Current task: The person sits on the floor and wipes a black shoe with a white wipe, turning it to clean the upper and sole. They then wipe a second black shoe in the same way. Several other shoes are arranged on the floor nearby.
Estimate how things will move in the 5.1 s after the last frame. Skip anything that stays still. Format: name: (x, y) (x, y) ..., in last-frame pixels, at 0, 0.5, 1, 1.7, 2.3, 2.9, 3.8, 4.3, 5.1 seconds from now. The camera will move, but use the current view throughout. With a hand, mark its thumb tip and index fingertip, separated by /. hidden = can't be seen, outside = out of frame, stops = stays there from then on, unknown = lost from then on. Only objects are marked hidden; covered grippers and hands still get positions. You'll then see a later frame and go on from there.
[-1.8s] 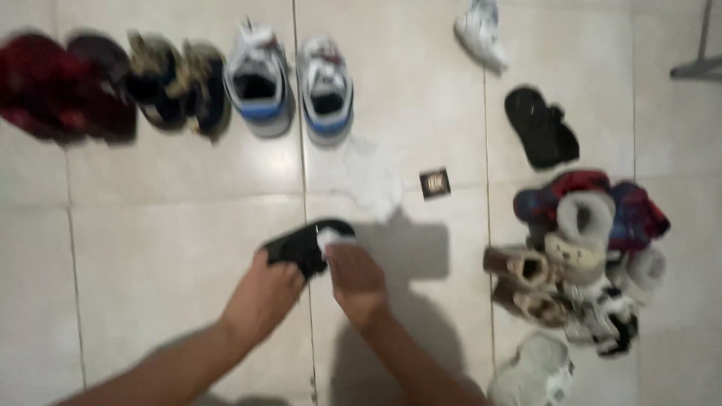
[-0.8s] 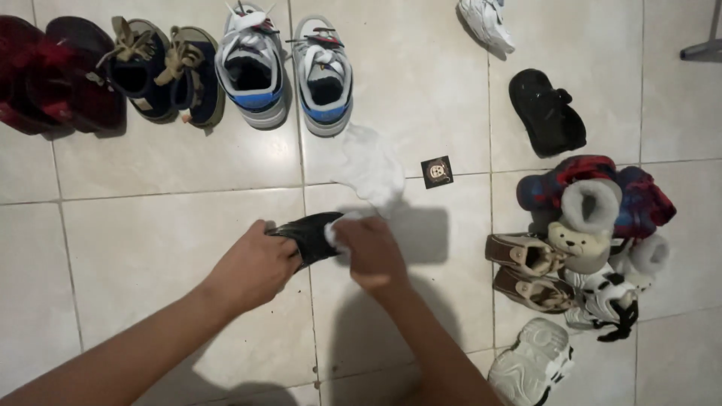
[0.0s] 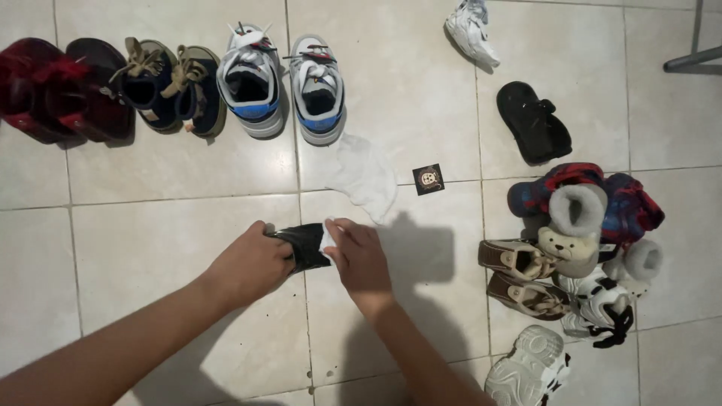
glossy black lace-up shoe: (301, 246) (301, 257) (322, 267) (300, 278) (300, 272) (300, 282) (318, 287) (323, 281) (326, 268)
crumpled white wipe: (328, 238) (330, 253) (357, 245) (310, 289) (309, 284) (287, 261) (298, 258) (305, 254) (345, 269)
left hand: (281, 272)/(273, 275) (259, 274)/(262, 267) (249, 288)/(300, 276) (254, 292)/(266, 285) (266, 290)/(266, 287) (260, 298)/(267, 293) (285, 293)/(283, 285) (294, 289)/(290, 283) (317, 287)/(308, 280)
right hand: (326, 250)/(330, 222) (333, 248)/(331, 241) (352, 242)/(352, 227) (315, 288)/(310, 281) (311, 305)/(307, 293) (295, 266)/(293, 261) (310, 261)/(306, 252) (316, 257)/(312, 249) (353, 281)/(353, 277)

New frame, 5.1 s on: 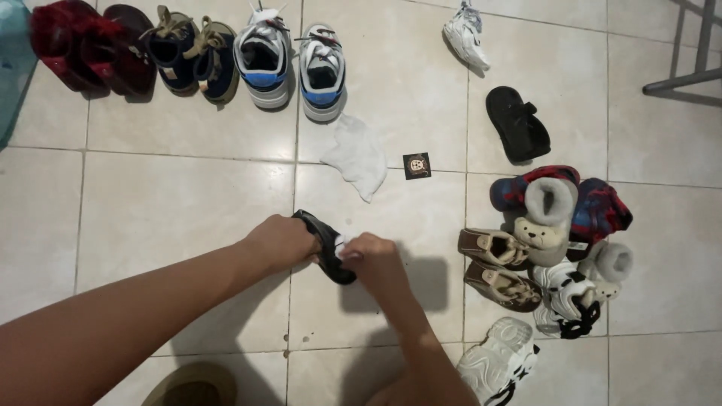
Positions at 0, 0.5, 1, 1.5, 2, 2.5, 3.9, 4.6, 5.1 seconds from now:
glossy black lace-up shoe: (324, 246) (324, 240) (330, 227) (338, 220) (357, 206) (367, 183) (72, 276) (81, 241) (84, 251)
crumpled white wipe: (342, 246) (343, 246) (379, 224) (341, 236) (347, 232) (353, 215) outside outside outside
left hand: (314, 262)/(305, 256) (313, 266)/(298, 258) (315, 244)/(306, 239) (330, 250)/(328, 252) (334, 257)/(360, 229) (314, 245)/(374, 201) outside/(74, 349) (36, 379)/(47, 372) (45, 377)/(70, 365)
right hand: (348, 258)/(348, 254) (347, 250)/(349, 249) (375, 228)/(385, 217) (343, 248)/(337, 241) (342, 260)/(338, 255) (365, 244)/(360, 225) outside outside outside

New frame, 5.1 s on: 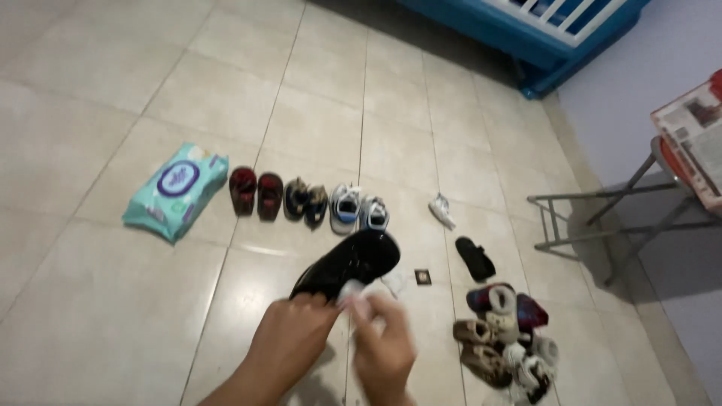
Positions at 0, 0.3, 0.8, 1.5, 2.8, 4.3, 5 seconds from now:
glossy black lace-up shoe: (345, 267) (345, 269) (346, 280) (341, 299) (346, 328) (408, 289) (579, 270)
crumpled white wipe: (355, 293) (347, 300) (390, 271) (376, 310) (359, 315) (418, 318) (661, 292)
left hand: (319, 323)/(327, 319) (318, 321)/(321, 324) (320, 329)/(329, 325) (314, 334)/(324, 329) (320, 342)/(318, 340) (408, 267)/(388, 279) (580, 160)/(571, 237)
right hand: (363, 322)/(352, 301) (359, 326)/(345, 301) (397, 301)/(388, 279) (394, 320)/(379, 309) (374, 318)/(362, 311) (413, 334)/(422, 325) (616, 317)/(631, 321)

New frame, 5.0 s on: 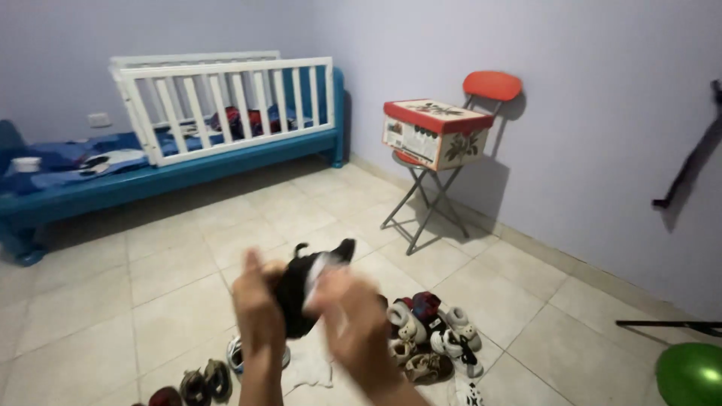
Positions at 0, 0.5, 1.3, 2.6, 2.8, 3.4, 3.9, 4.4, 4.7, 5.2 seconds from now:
glossy black lace-up shoe: (302, 288) (286, 302) (244, 360) (235, 375) (251, 355) (243, 355) (242, 357) (242, 361) (223, 393) (212, 391)
crumpled white wipe: (320, 274) (263, 308) (264, 302) (243, 330) (199, 404) (191, 394) outside (194, 379) (216, 374) (212, 354)
left hand: (244, 253)/(293, 274) (191, 304)/(266, 321) (139, 363)/(253, 339) (117, 387)/(236, 352) (99, 399)/(220, 361) (106, 403)/(220, 359) (115, 395)/(230, 357) (125, 391)/(239, 352) (111, 403)/(226, 361) outside/(207, 378)
right hand: (316, 300)/(316, 299) (283, 318)/(280, 321) (266, 332)/(258, 333) (249, 356)/(239, 354) outside (214, 405)/outside outside (206, 400)/(196, 405) (230, 376)/(220, 386) (217, 380)/(210, 369)

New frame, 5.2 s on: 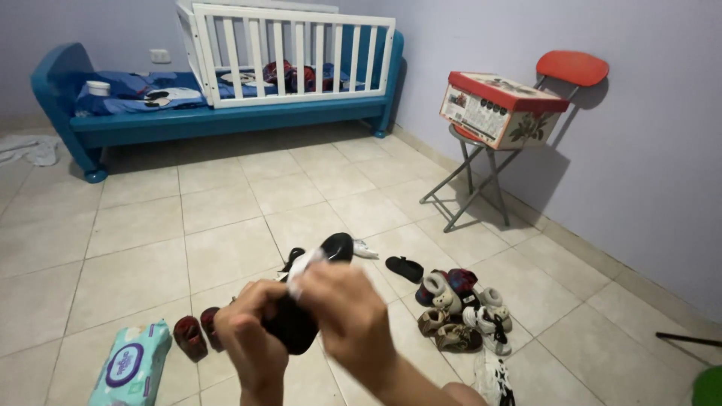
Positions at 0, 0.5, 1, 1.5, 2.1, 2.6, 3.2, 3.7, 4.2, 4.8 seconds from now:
glossy black lace-up shoe: (299, 302) (300, 291) (313, 283) (321, 262) (327, 252) (341, 269) (337, 290) (355, 353) (352, 354) (350, 362)
crumpled white wipe: (305, 270) (322, 257) (319, 241) (334, 223) (355, 264) (349, 256) (352, 292) (371, 341) (383, 336) (339, 337)
left hand: (237, 320)/(286, 295) (296, 298)/(288, 327) (323, 313)/(296, 333) (311, 254)/(279, 283) (336, 266)/(296, 282) (375, 326)/(332, 322) (349, 313)/(315, 312) (337, 362)/(342, 351) (336, 368)/(337, 348) (336, 363)/(331, 367)
right hand: (306, 293)/(303, 281) (333, 267)/(323, 257) (364, 275)/(323, 262) (348, 290)/(330, 240) (358, 274)/(361, 270) (368, 279)/(351, 264) (361, 297)/(343, 283) (376, 342)/(370, 335) (384, 338)/(380, 331) (347, 334)/(335, 331)

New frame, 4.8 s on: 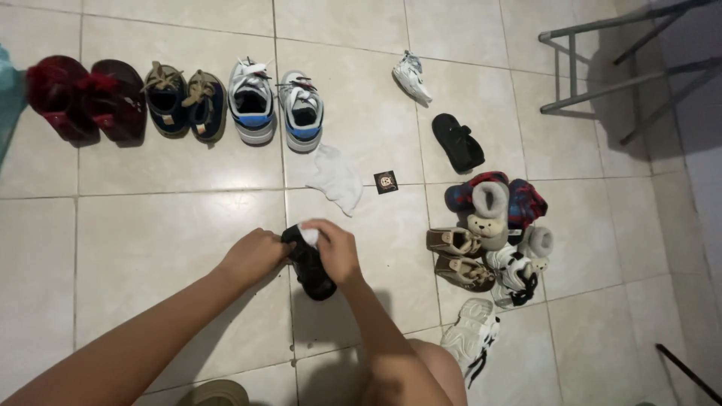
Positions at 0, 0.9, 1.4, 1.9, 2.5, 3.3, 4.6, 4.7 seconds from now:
glossy black lace-up shoe: (309, 264) (282, 247) (277, 237) (297, 229) (274, 181) outside (41, 142) (41, 142)
crumpled white wipe: (309, 236) (310, 268) (299, 269) (306, 266) (330, 215) (132, 229) (399, 209) (362, 221)
black strap shoe: (457, 143) (457, 143) (457, 143) (457, 143) (457, 143) (457, 143) (393, 151) (343, 140)
left hand: (291, 256)/(283, 255) (283, 263)/(291, 249) (298, 238)/(301, 257) (305, 221)/(304, 239) (311, 197)/(319, 217) (92, 221)/(76, 190) (345, 191)/(331, 163) (342, 149)/(326, 117)
right hand: (323, 237)/(308, 225) (312, 240)/(322, 253) (304, 245)/(316, 258) (302, 250)/(321, 253) (311, 226)/(319, 225) (115, 192)/(136, 200) (405, 183)/(401, 179) (362, 180)/(359, 182)

